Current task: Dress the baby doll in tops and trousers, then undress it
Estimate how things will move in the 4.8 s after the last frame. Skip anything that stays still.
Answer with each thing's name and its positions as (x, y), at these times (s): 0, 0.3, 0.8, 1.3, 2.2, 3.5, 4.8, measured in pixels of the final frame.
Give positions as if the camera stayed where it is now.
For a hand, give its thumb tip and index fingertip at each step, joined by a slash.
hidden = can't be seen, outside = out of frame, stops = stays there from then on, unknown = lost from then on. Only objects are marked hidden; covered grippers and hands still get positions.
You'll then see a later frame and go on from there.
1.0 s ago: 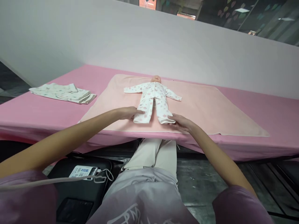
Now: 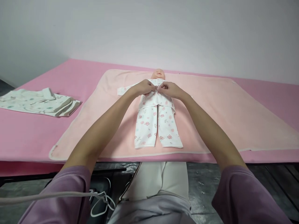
left hand: (158, 90)/(153, 92) (156, 94)/(154, 95) (157, 92)/(155, 95) (157, 92)/(154, 95) (157, 86)/(150, 87) (157, 79)/(154, 81) (156, 79)/(155, 80)
right hand: (158, 90)/(160, 92) (155, 93)/(159, 95) (158, 93)/(159, 94) (156, 92)/(159, 93) (155, 86)/(159, 87) (158, 79)/(159, 81) (159, 79)/(159, 81)

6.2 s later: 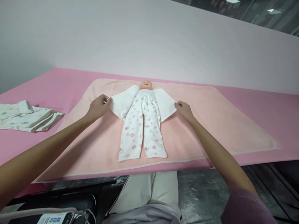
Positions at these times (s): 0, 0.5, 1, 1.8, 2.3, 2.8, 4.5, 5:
white baby top with pink print: (161, 103) (75, 190) stops
white baby trousers with pink print: (143, 126) (143, 126) (142, 133) (142, 152) (141, 158) (137, 216) hidden hidden
left hand: (113, 102)/(111, 104) (139, 99)/(137, 95) (140, 115)/(136, 109) (138, 132)/(133, 120) (131, 157)/(129, 133) (125, 183)/(116, 169) unknown
right hand: (175, 105)/(176, 109) (153, 102)/(155, 99) (147, 115)/(154, 110) (150, 135)/(155, 122) (152, 157)/(155, 138) (158, 179)/(167, 171) unknown

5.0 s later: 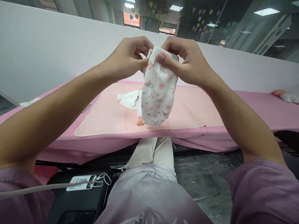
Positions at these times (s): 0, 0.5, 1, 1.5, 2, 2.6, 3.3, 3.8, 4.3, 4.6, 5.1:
white baby trousers with pink print: (159, 87) (155, 96) (155, 86) (156, 93) (159, 97) (156, 102) (149, 93) (103, 89) (51, 116) (37, 128) (39, 127)
left hand: (164, 58)/(158, 59) (161, 59)/(160, 60) (155, 41)/(152, 59) (162, 53)/(156, 61) (162, 69)/(161, 72) (165, 72)/(161, 75) (161, 52)/(150, 63) unknown
right hand: (154, 60)/(162, 65) (149, 66)/(163, 64) (144, 52)/(160, 47) (162, 70)/(172, 57) (162, 75)/(166, 67) (163, 78)/(167, 67) (149, 113)/(145, 104) (125, 118)/(126, 119) (76, 127)/(81, 127) (73, 134)/(77, 133) (67, 138)/(63, 129)

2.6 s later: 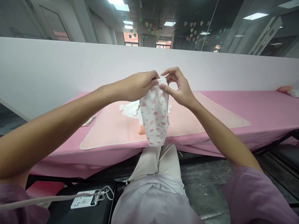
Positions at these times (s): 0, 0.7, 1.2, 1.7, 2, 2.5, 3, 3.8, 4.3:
baby doll: (141, 123) (141, 123) (141, 123) (141, 123) (141, 123) (141, 123) (141, 123) (142, 98) (142, 98)
white baby top with pink print: (131, 110) (131, 110) (131, 110) (131, 110) (131, 110) (131, 110) (131, 110) (135, 102) (134, 102)
white baby trousers with pink print: (155, 112) (148, 103) (106, 103) (59, 132) (46, 143) (48, 142) stops
left hand: (160, 84)/(157, 86) (156, 67)/(147, 76) unknown
right hand: (158, 90)/(162, 79) (150, 123)/(146, 113) (127, 129)/(128, 129) (82, 141)/(86, 140) (79, 147)/(83, 147) (73, 152)/(70, 143) (123, 114)/(122, 111) (138, 105)/(138, 103) (140, 104)/(140, 98)

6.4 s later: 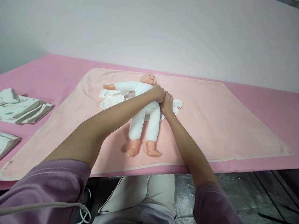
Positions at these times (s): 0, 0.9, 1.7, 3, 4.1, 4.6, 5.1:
baby doll: (146, 101) (146, 99) (140, 102) (142, 101) (223, 109) (222, 106) (224, 107)
white baby top with pink print: (161, 112) (161, 112) (158, 110) (138, 103) stops
left hand: (163, 101)/(165, 95) (164, 96)/(163, 92) (152, 93)/(154, 84) (118, 97)/(115, 92) (200, 102)/(195, 99) (198, 100)/(194, 97) (177, 110)/(178, 107)
right hand: (161, 98)/(159, 93) (162, 97)/(160, 93) (168, 101)/(163, 95) (169, 97)/(170, 95) (248, 87)/(248, 99) (238, 96)/(238, 100) (189, 106)/(191, 104)

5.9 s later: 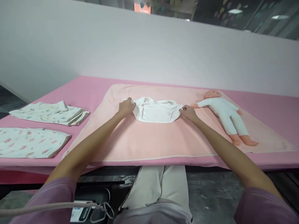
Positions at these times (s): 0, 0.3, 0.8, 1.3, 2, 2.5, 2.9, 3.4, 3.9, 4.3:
white baby top with pink print: (156, 111) (156, 107) (157, 116) (156, 127) (157, 124) (159, 121) (163, 107) (170, 110) (176, 110) (179, 116)
left hand: (136, 103)/(133, 103) (153, 117)/(154, 111) (137, 125)/(137, 122) (146, 110)/(144, 106) (150, 109)/(147, 106) (156, 99)/(151, 97) (157, 78)/(152, 80) (165, 66)/(156, 68) (166, 87)/(160, 84) (171, 89)/(158, 94)
right hand: (179, 109)/(181, 110) (161, 120)/(159, 116) (179, 125)/(176, 123) (171, 114)/(170, 110) (172, 113)/(173, 112) (178, 104)/(175, 102) (213, 83)/(195, 87) (220, 86)/(204, 84) (213, 101)/(204, 93) (249, 86)/(219, 90)

